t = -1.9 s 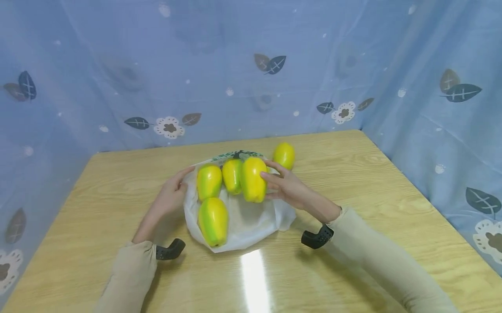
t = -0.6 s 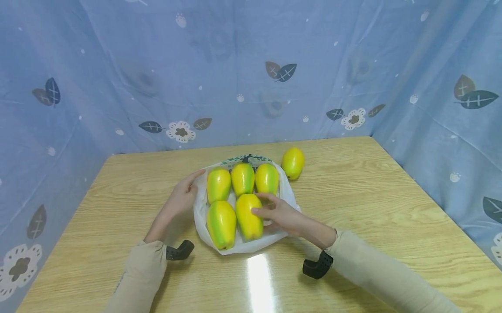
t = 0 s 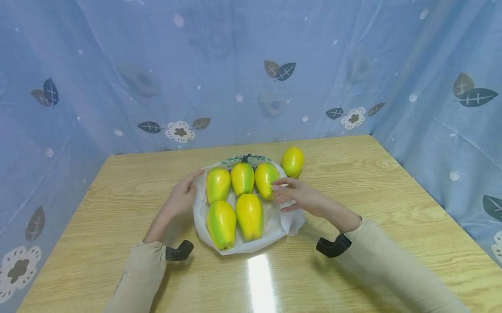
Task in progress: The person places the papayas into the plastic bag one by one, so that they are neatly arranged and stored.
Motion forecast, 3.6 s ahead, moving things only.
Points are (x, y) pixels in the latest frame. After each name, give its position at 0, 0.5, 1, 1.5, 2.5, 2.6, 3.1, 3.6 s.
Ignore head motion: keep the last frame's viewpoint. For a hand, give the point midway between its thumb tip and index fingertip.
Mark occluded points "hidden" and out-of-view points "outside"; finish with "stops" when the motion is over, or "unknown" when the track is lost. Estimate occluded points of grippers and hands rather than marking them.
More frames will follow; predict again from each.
yellow-green papaya: (293, 162) (293, 162) (292, 162) (296, 160) (272, 193) (271, 198) (275, 212) (278, 219)
right hand: (275, 187) (308, 156) (300, 154) (305, 151) (282, 183) (281, 188) (283, 200) (284, 207)

